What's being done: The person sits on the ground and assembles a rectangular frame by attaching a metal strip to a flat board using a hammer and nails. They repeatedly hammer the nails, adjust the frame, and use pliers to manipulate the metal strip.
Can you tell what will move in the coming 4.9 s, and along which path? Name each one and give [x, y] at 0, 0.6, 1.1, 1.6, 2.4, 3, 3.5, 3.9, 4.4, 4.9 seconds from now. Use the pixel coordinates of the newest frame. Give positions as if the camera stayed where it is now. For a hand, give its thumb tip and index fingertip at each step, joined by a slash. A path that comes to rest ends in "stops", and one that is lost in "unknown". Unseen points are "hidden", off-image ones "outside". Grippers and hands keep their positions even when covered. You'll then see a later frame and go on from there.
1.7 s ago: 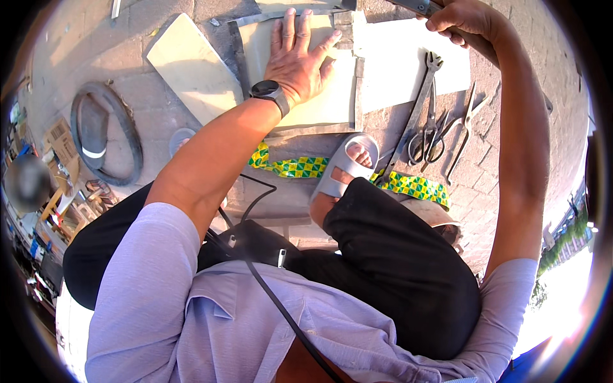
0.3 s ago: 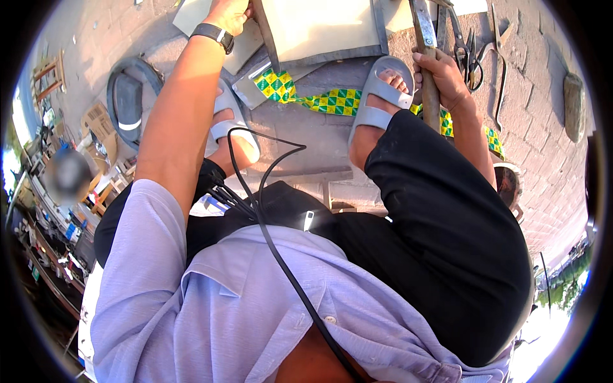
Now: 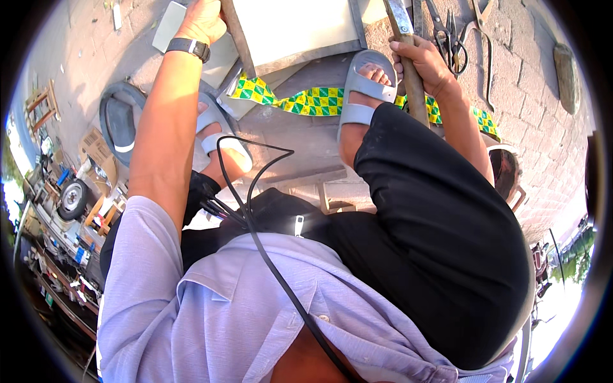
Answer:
beige board with metal-strip edging: [295, 24] outside outside outside outside outside stops
claw hammer with wooden handle: [408, 53] [419, 48] [379, 62] [377, 63] [427, 10] [411, 53] [391, 76] [387, 70] [386, 71] [386, 84]
left hand: outside outside outside [94, 45]/[107, 36] outside [316, 36]/outside [322, 36]/outside [321, 33]/outside stops
right hand: [393, 43]/[394, 48] [399, 45]/[408, 41] [378, 73]/[383, 52] [371, 74]/[372, 75] outside/[412, 4] [402, 69]/[413, 46] [384, 95]/[388, 78] [381, 85]/[389, 74] [379, 83]/[389, 71] [381, 99]/[389, 84]

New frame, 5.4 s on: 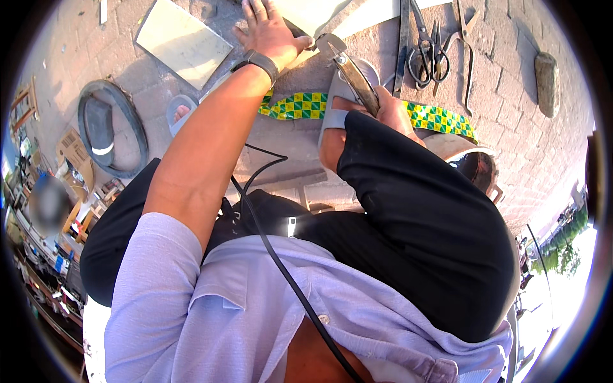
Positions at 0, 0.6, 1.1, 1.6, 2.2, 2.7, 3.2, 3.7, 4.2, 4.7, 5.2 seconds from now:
beige board with metal-strip edging: [306, 7] [306, 7] [306, 7] [306, 7] [306, 7] outside outside outside outside outside outside
claw hammer with wooden handle: [366, 94] [361, 92] [382, 58] [405, 37] [403, 76] [409, 54] [404, 72] stops
right hand: [358, 112]/[368, 98] [358, 113]/[367, 98] [371, 76]/[381, 70] [386, 49]/[394, 48] [392, 79]/[387, 82] [396, 9]/[406, 3] outside outside outside outside outside

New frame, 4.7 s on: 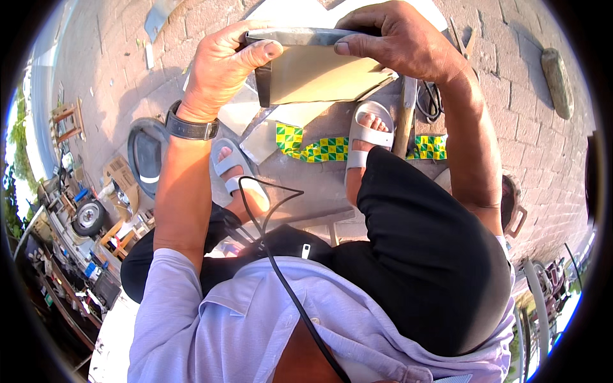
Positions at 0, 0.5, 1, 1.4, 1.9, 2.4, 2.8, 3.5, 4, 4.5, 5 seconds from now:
beige board with metal-strip edging: [318, 67] [306, 71] [313, 73] [322, 59] [314, 71] [309, 91] [304, 90] [308, 69] stops
claw hammer with wooden handle: [405, 120] [405, 120] [405, 120] [405, 120] [405, 120] [405, 120] [405, 120] [405, 120] [404, 101] [393, 76] [360, 54]
left hand: [272, 49]/[276, 31] [281, 55]/[286, 39] [281, 54]/[287, 35] [280, 23]/[290, 12] [294, 12]/[284, 27] [301, 44]/[298, 49] [306, 43]/[303, 42] [332, 64]/[304, 30] [338, 61]/[305, 27] stops
right hand: [346, 43]/[345, 32] [332, 55]/[339, 43] [349, 55]/[349, 42] [359, 27]/[363, 25] [357, 25]/[356, 27] [355, 52]/[354, 57] [354, 60]/[349, 67] [402, 90]/[414, 81] [403, 122]/[421, 104] [402, 107]/[408, 94] [372, 71]/[377, 51]

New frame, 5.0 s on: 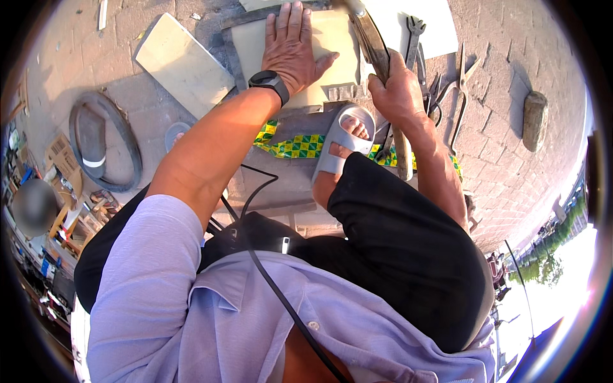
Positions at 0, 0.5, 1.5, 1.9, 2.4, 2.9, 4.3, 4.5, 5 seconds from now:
claw hammer with wooden handle: [385, 72] [377, 72] [404, 76] [410, 73] [414, 71] [402, 67] [246, 43] [293, 28] [420, 102]
right hand: [373, 77]/[385, 56] [369, 81]/[383, 57] [383, 78]/[399, 65] [389, 80]/[402, 71] [389, 80]/[400, 72] [387, 77]/[400, 70] [317, 49]/[312, 24] [341, 47]/[343, 21] [399, 85]/[398, 84]

